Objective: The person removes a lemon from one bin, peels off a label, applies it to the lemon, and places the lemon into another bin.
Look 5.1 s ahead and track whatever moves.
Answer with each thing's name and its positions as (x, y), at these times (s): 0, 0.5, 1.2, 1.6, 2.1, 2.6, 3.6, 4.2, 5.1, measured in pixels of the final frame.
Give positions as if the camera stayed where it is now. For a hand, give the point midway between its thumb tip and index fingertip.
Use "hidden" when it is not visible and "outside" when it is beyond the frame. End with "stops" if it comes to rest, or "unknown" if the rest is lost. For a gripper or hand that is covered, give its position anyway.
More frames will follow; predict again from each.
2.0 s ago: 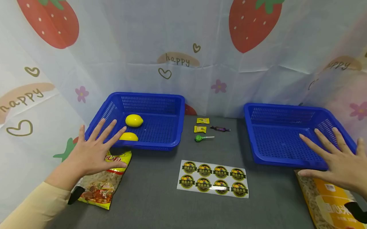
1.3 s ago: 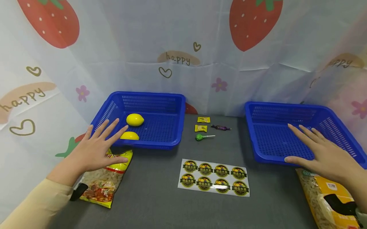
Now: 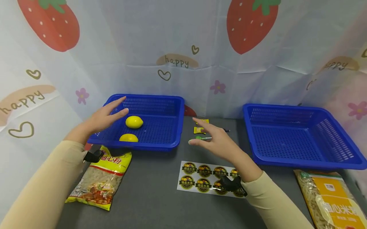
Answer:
yellow lemon: (134, 122) (134, 122) (134, 122) (135, 122) (137, 121) (141, 111) (154, 140) (180, 149) (209, 154)
left hand: (129, 105) (139, 102) (142, 114) (139, 119) (141, 120) (145, 111) (155, 136) (178, 145) (201, 149)
right hand: (189, 128) (172, 133) (174, 135) (173, 133) (172, 134) (172, 134) (176, 133) (182, 146) (208, 150)

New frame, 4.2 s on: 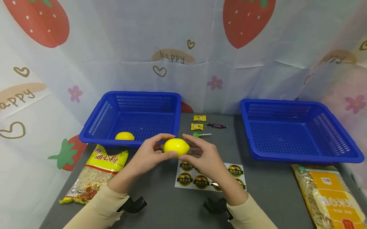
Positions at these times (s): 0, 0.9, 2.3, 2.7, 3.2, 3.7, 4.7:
yellow lemon: (177, 148) (206, 151) (211, 147) stops
left hand: (175, 142) (198, 146) (203, 141) (204, 141) (203, 143) (189, 155) (189, 163)
right hand: (179, 144) (205, 147) (208, 143) (208, 143) (209, 143) (216, 148) (202, 163)

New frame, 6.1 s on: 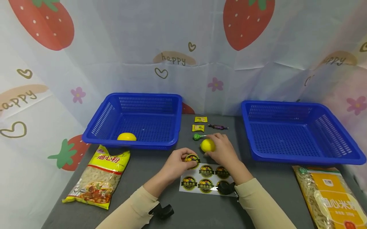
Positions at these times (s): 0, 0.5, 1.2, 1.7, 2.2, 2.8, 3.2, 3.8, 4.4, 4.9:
yellow lemon: (208, 146) (209, 151) (206, 155) (206, 156) (207, 155) (207, 155) (206, 153) (206, 155) (207, 154) (208, 152)
round black and gold sticker: (192, 160) (194, 156) (194, 155) (194, 154) (196, 154) (198, 155) (199, 154) (202, 155) (204, 154) (207, 154)
left hand: (194, 157) (197, 153) (198, 152) (198, 151) (198, 152) (199, 153) (199, 150) stops

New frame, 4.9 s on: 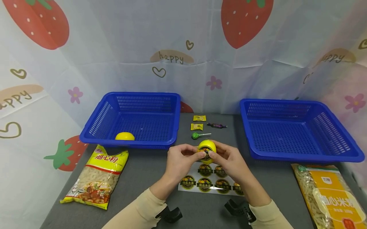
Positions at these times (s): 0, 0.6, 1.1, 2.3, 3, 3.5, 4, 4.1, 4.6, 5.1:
right hand: (204, 144) (206, 143) (208, 142) (207, 142) (206, 142) (206, 140) (208, 141) (208, 142) (231, 133) (262, 126)

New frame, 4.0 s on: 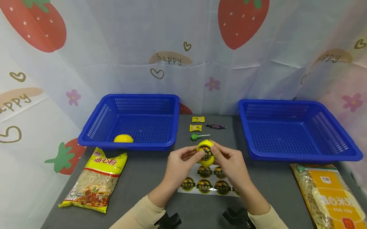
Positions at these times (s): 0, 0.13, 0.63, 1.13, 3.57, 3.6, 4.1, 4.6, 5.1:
yellow lemon: (206, 153) (206, 154) (204, 155) (207, 157) (299, 145) stops
round black and gold sticker: (205, 153) (205, 153) (204, 158) (206, 161) (295, 141) (295, 141) hidden hidden hidden
left hand: (198, 147) (200, 148) (199, 147) (202, 150) (260, 129) (260, 130) (258, 132) (256, 132) (237, 124)
right hand: (207, 142) (207, 143) (230, 134) (260, 126) (334, 149) (334, 150) (334, 153) unknown

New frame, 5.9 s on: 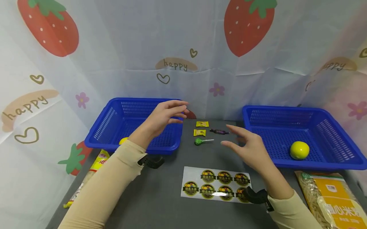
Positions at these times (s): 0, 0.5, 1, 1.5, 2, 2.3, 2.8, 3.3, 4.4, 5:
yellow lemon: (124, 141) (124, 141) (124, 141) (132, 142) (136, 135) (137, 125) (157, 114) (172, 130) (206, 144) (214, 150)
left hand: (185, 107) (148, 106) (135, 130) (135, 137) (138, 132) (140, 121) (156, 110) (170, 124) (197, 141) (205, 145)
right hand: (219, 133) (183, 133) (175, 136) (176, 137) (176, 136) (176, 136) (176, 136) (177, 138) (205, 142) (212, 145)

